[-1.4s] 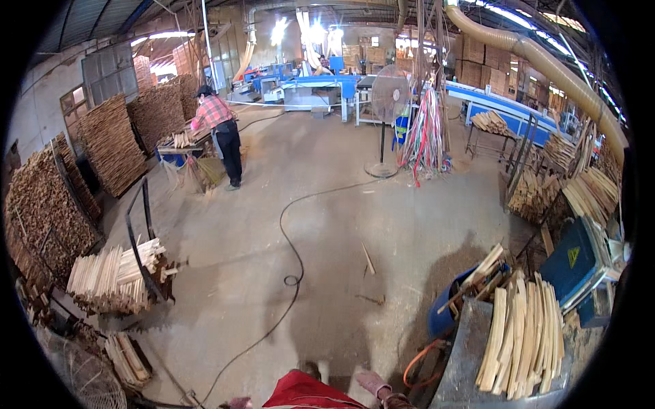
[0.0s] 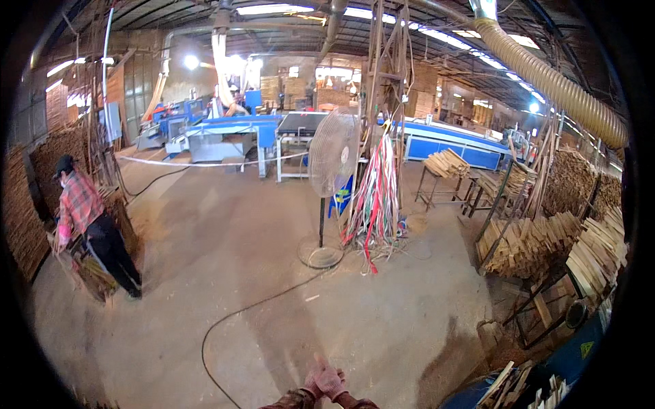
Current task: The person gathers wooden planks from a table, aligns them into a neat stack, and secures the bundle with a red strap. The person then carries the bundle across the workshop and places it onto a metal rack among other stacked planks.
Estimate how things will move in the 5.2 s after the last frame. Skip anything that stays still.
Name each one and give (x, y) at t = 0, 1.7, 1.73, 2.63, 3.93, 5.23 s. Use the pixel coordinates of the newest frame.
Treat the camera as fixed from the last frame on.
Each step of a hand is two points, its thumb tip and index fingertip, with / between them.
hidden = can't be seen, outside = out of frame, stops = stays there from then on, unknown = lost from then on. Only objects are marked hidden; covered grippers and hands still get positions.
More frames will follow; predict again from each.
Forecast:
red strap: hidden hidden hidden hidden (401, 161) (399, 257)
left hand: (318, 361)/(337, 366) (377, 263)/(382, 264) (379, 259)/(383, 260) (396, 222)/(398, 224) (390, 210)/(390, 211) (406, 263)/(408, 264)
right hand: (321, 360)/(315, 364) (427, 270)/(423, 271) (434, 268)/(431, 269) (430, 212)/(428, 213) (401, 161)/(400, 163) (394, 217)/(392, 221)

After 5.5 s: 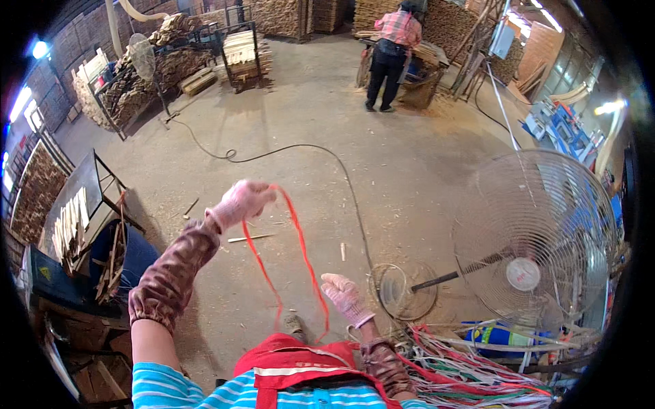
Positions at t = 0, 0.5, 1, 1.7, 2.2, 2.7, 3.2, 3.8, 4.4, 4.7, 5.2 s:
red strap: (292, 213) (287, 79) (297, 94) (289, 77) (286, 47) (276, 36) (258, 44) (272, 51) (268, 56) (270, 57) (284, 58)
left hand: (275, 194)/(273, 199) (272, 60)/(274, 71) (289, 81)/(287, 86) (292, 66)/(288, 63) (290, 51)/(296, 57) (279, 36)/(281, 39) (245, 37)/(249, 39) (259, 44)/(261, 47) (242, 53)/(244, 53) (242, 53)/(241, 53) (252, 43)/(251, 43)
right hand: (329, 287)/(329, 279) (352, 232)/(352, 232) (300, 112)/(300, 110) (295, 74)/(294, 74) (289, 41)/(286, 38) (284, 37)/(280, 41) (267, 49)/(266, 52) (287, 54)/(286, 57) (286, 58)/(285, 61) (288, 58)/(287, 61) (292, 67)/(291, 70)

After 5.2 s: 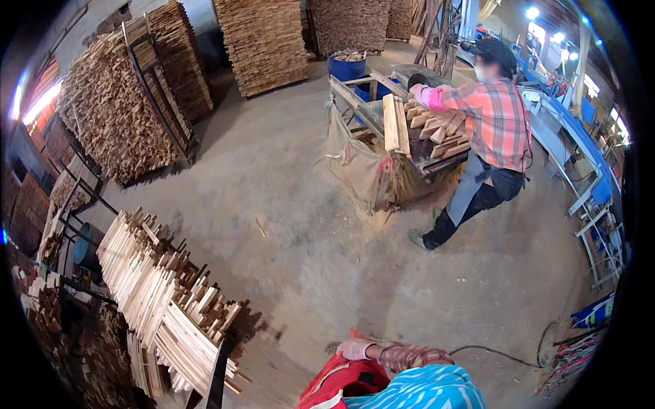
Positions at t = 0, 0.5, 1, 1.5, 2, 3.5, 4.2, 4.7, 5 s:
red strap: (325, 370) (356, 352) (383, 332) outside outside hidden hidden hidden hidden
left hand: outside (237, 405)/outside outside outside unknown
right hand: (344, 354)/(339, 354) (359, 349)/(356, 349) (351, 350)/(353, 349) (334, 375)/(335, 375) outside outside unknown

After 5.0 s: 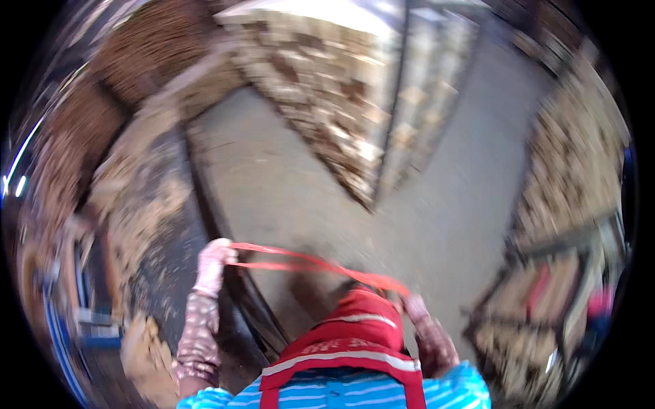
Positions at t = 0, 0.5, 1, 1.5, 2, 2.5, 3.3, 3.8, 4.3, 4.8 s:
red strap: (317, 264) (253, 234) (201, 174) (174, 161) (160, 162) (166, 173) (141, 158) stops
left hand: (224, 250)/(226, 247) (180, 259)/(177, 256) (146, 207)/(145, 205) (162, 207)/(161, 207) (162, 217)/(160, 219) (164, 218)/(162, 219) (123, 188)/(120, 202) (111, 208)/(106, 219) (109, 207)/(113, 224) (111, 200)/(113, 205)
right hand: (396, 305)/(400, 306) (331, 200)/(331, 203) (256, 142)/(259, 145) (183, 132)/(184, 136) (157, 134)/(158, 135) (136, 144)/(136, 147) (117, 165)/(112, 162) (115, 163)/(114, 163) (108, 174)/(106, 169) (111, 187)/(106, 182)

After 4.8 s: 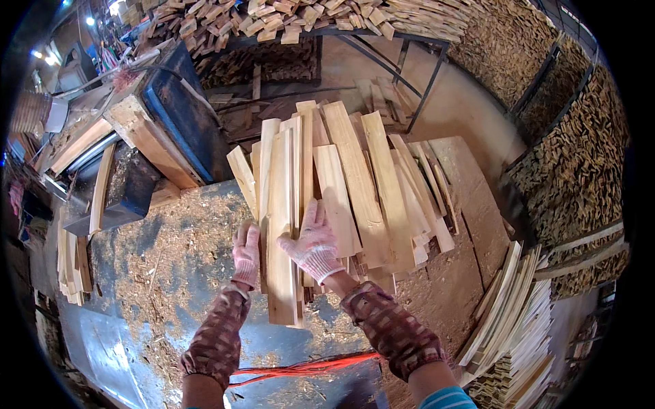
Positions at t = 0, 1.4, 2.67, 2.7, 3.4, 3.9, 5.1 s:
bunch of pale wooden planks: (283, 220) (271, 373) (284, 368) stops
bunch of mixed wooden planks: (353, 189) (353, 189) (341, 197) (341, 196) (347, 192) (345, 204) (345, 283)
left hand: (255, 228)/(255, 224) outside/(262, 405) (318, 229)/(286, 218) (317, 227)/(288, 217) (344, 226)/(324, 226) (332, 227)/(344, 225) (320, 321)/(326, 311)
right hand: (284, 237)/(320, 199) outside/(314, 385) (388, 219)/(410, 202) (382, 218)/(404, 200) (388, 202)/(398, 192) (382, 211)/(384, 211) (405, 293)/(390, 287)

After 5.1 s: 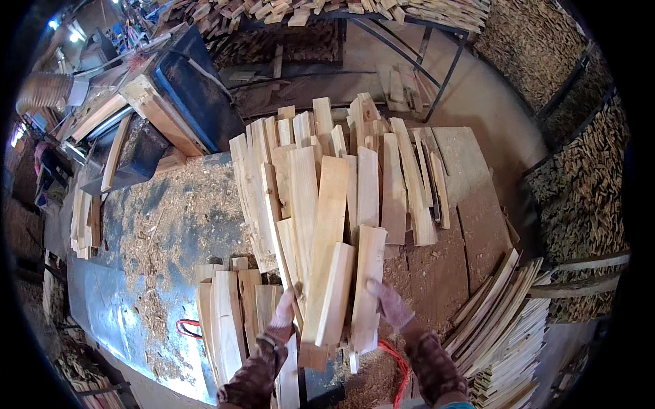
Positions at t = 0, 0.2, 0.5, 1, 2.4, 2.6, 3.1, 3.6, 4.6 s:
bunch of mixed wooden planks: (327, 261) (330, 266) (320, 301) (256, 340) (288, 346) stops
bunch of narrow wooden planks: (264, 169) (264, 169) (264, 169) (264, 169) (264, 169) (264, 169) (283, 193) (274, 192) (260, 181)
left hand: (289, 293)/(301, 285) (301, 296)/(314, 289) (286, 351)/(298, 344) (234, 389)/(231, 373) (252, 253)/(226, 225) (265, 218)/(239, 210) (252, 201)/(261, 202) (252, 194)/(264, 199) (262, 162)/(273, 167)
right hand: (372, 279)/(364, 272) (371, 276)/(360, 273) (362, 345)/(353, 328) (263, 391)/(289, 367) (317, 350)/(339, 326) (322, 262)/(347, 234) (317, 208)/(318, 209) (308, 197)/(314, 194) (317, 166)/(298, 167)

